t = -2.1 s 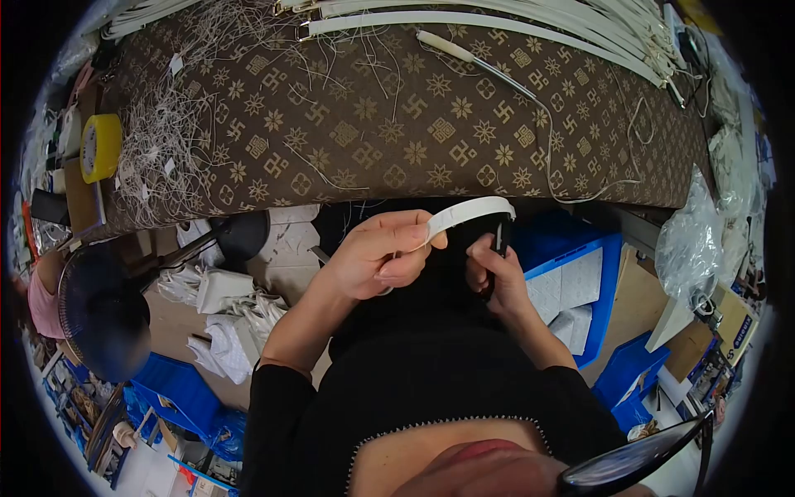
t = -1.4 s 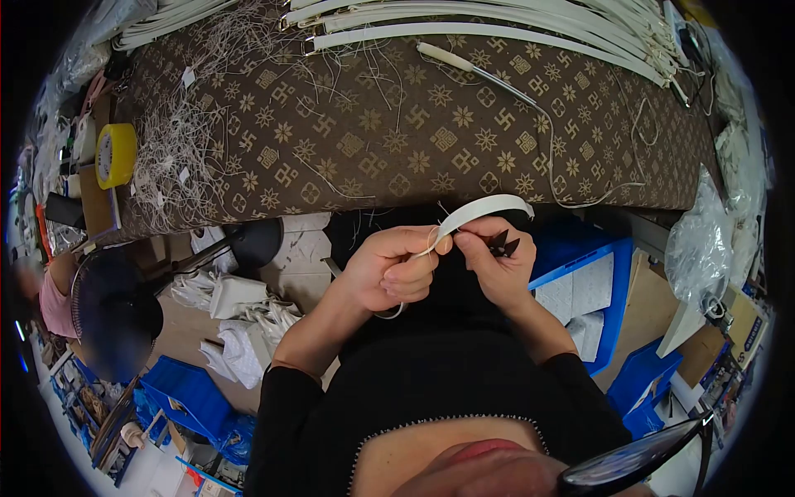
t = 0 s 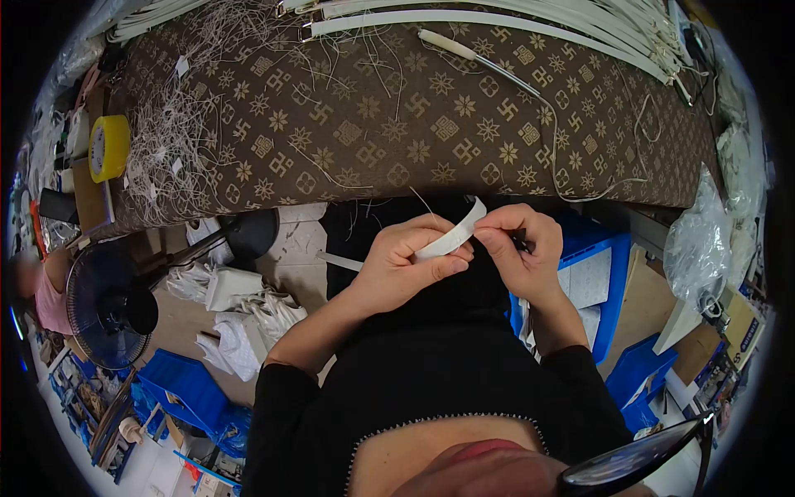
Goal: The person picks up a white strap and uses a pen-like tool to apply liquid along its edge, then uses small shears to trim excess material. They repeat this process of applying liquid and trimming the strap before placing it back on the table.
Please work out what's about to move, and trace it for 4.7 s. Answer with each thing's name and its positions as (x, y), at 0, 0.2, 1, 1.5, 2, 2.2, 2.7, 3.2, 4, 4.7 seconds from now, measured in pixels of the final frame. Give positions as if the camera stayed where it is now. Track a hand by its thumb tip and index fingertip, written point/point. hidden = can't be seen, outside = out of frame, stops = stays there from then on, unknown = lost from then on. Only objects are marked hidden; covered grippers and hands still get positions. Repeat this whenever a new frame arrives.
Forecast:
white strap with metal buckles: (435, 248) (439, 248) (440, 247) (445, 249) (463, 238) (460, 236) (457, 233) (417, 205) (423, 197) (368, 150)
small black thread shears: (522, 242) (529, 236) (512, 254) (536, 240) (610, 280) (529, 255) (564, 249) (643, 207) (643, 210) (618, 190)
left hand: (460, 265)/(466, 251) (464, 267)/(470, 254) (463, 260)/(466, 244) (465, 261)/(471, 245) (449, 247)/(467, 226) (443, 240)/(465, 219) (435, 232)/(452, 209) (311, 248)/(315, 219) (266, 220)/(264, 187) (149, 204)/(150, 204)
right hand: (477, 231)/(481, 223) (485, 229)/(489, 225) (470, 249)/(471, 238) (501, 245)/(504, 240) (615, 337)/(593, 334) (486, 268)/(493, 263) (516, 246)/(516, 239) (612, 198)/(614, 192) (611, 210)/(615, 199) (599, 157)/(599, 148)

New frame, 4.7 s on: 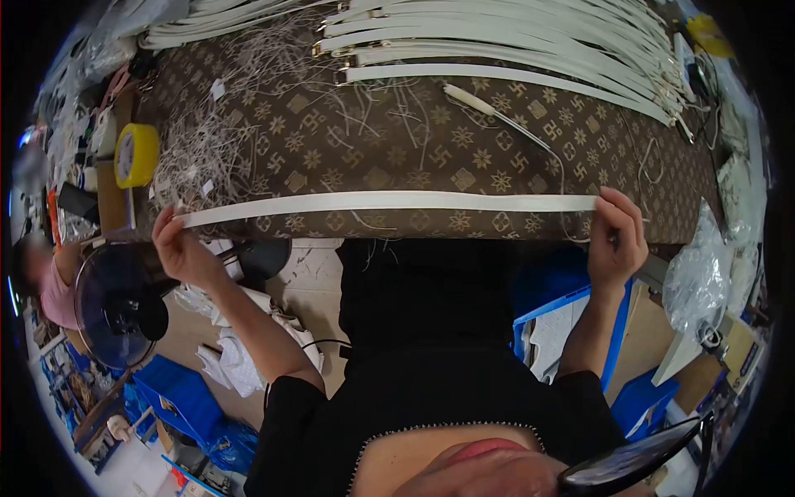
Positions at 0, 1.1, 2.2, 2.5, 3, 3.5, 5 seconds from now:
white strap with metal buckles: (397, 199) (401, 193) (411, 209) (413, 208) (409, 207) (415, 210) (398, 178)
small black thread shears: (614, 236) hidden (455, 178) (456, 177) (455, 162) (450, 151) (529, 138)
left hand: (178, 220)/(180, 220) (391, 208)/(392, 195) (402, 222)/(406, 215) (404, 219)/(406, 214) (409, 221)/(409, 210) (409, 223)/(410, 214) (387, 171)/(384, 159)
right hand: (598, 206)/(598, 199) (529, 212)/(517, 192) (432, 204)/(434, 200) (432, 190)/(438, 187) (432, 175)/(439, 173) (436, 161)/(444, 154) (501, 126)/(477, 125)

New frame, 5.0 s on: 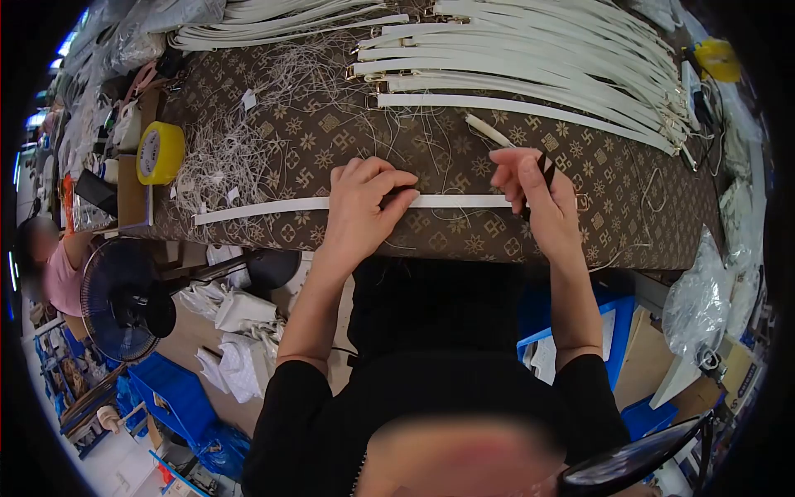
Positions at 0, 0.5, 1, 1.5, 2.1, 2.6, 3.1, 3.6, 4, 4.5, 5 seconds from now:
white strap with metal buckles: (422, 201) (421, 200) (418, 197) (419, 197) (313, 212) (347, 202) (420, 201) (450, 200) (414, 226) stops
small black thread shears: (544, 174) (484, 201) (471, 189) (481, 187) (424, 205) (127, 170) (149, 164) stops
pen-like tool with cream grip and metal barrel: (503, 140) (503, 140) (503, 140) (503, 140) (503, 140) (503, 140) (503, 140) (502, 138) (492, 153) (492, 165) (487, 161)
left hand: (411, 194)/(409, 183) (412, 192)/(410, 186) (412, 192)/(410, 186) (412, 191)/(410, 185) (425, 232)/(419, 199) (134, 187)/(131, 177) (259, 153)/(242, 127) (439, 192)/(437, 166) (462, 134)/(468, 110) (464, 135)/(480, 123) (464, 140)/(477, 125)
right hand: (519, 160)/(497, 158) (465, 209)/(472, 194) (461, 189)/(465, 179) (466, 182)/(463, 168) (434, 177)/(393, 153) (455, 207)/(446, 182) (479, 213)/(479, 189) (494, 135)/(502, 120) (493, 169)/(500, 143) (512, 162)/(490, 194) (503, 168)/(493, 170)

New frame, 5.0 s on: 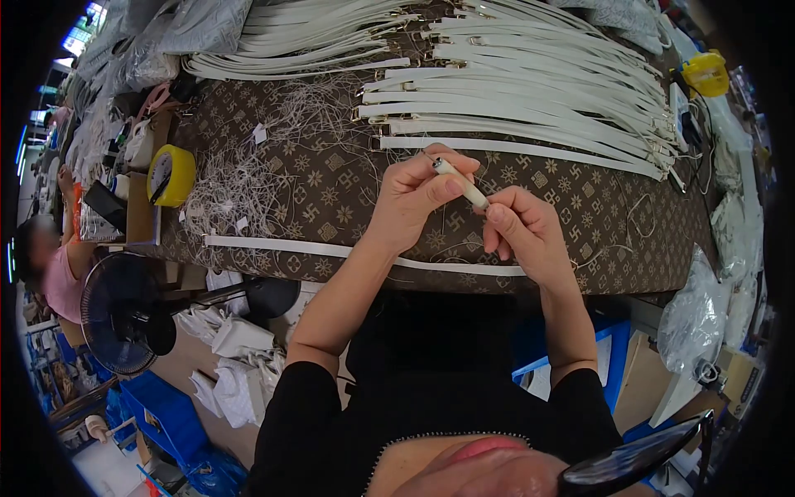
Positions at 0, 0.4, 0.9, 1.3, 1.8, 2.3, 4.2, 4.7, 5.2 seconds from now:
white strap with metal buckles: (410, 263) (410, 263) (425, 257) (441, 228) (453, 236) (448, 237) hidden (430, 237) (430, 238)
pen-like tool with cream grip and metal barrel: (478, 201) (482, 192) (542, 209) (562, 267) (550, 274) (545, 265) (520, 278) stops
left hand: (457, 183)/(469, 169) (452, 175)/(464, 158) (426, 268)/(430, 232) (433, 242)/(442, 233) (440, 250)/(445, 234) (459, 254)/(464, 243) unknown
right hand: (493, 208)/(484, 209) (476, 245)/(456, 222) (541, 205)/(526, 181) (528, 261)/(532, 249) (510, 256)/(515, 246) (505, 247)/(511, 246) (477, 260)/(485, 254) stops

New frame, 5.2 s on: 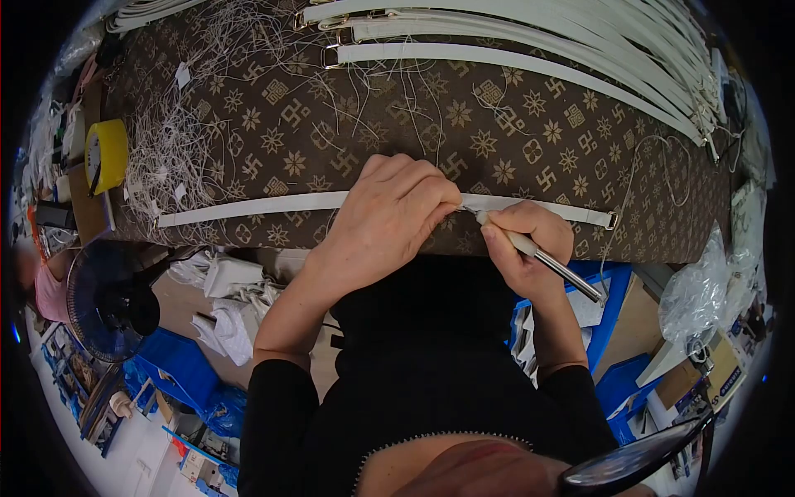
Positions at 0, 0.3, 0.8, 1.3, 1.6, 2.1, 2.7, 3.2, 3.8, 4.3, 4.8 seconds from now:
pen-like tool with cream grip and metal barrel: (537, 251) (537, 252) (539, 250) (551, 245) (552, 246) (548, 248) (529, 248) stops
right hand: (485, 225)/(494, 217) (486, 225)/(493, 217) (483, 225)/(496, 219) (495, 227)/(504, 219) (498, 225)/(506, 216) (492, 228)/(500, 218) (474, 233)/(483, 218) stops

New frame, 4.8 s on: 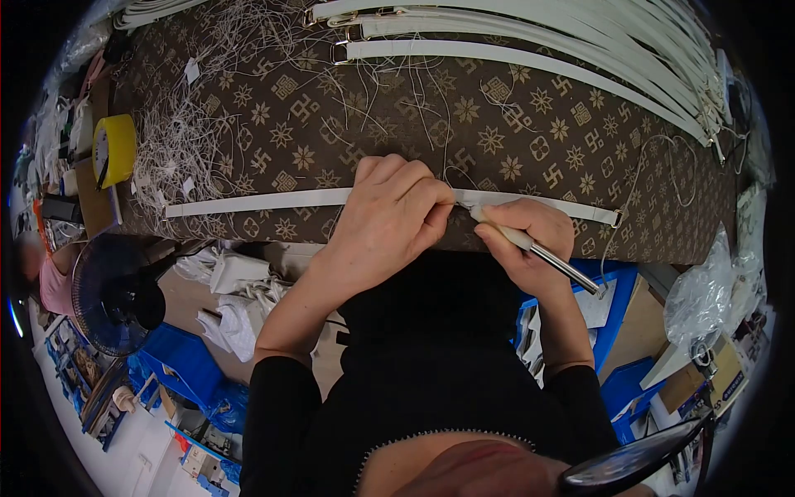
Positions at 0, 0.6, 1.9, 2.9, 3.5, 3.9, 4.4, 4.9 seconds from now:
white strap with metal buckles: (416, 196) (423, 196) hidden (419, 195) (416, 195) (416, 195) (433, 197) (452, 197)
pen-like tool with cream grip and metal barrel: (532, 245) (561, 241) (541, 240) (542, 241) (540, 241) (539, 242) (552, 241) (610, 228)
left hand: (437, 208)/(442, 200) (432, 200)/(458, 162) unknown
right hand: (476, 230)/(488, 214) (500, 226)/(510, 213) (485, 225)/(493, 211) (485, 223)/(496, 213) (482, 223)/(494, 213) (480, 223)/(494, 213) (494, 225)/(501, 216) (579, 210)/(568, 192)

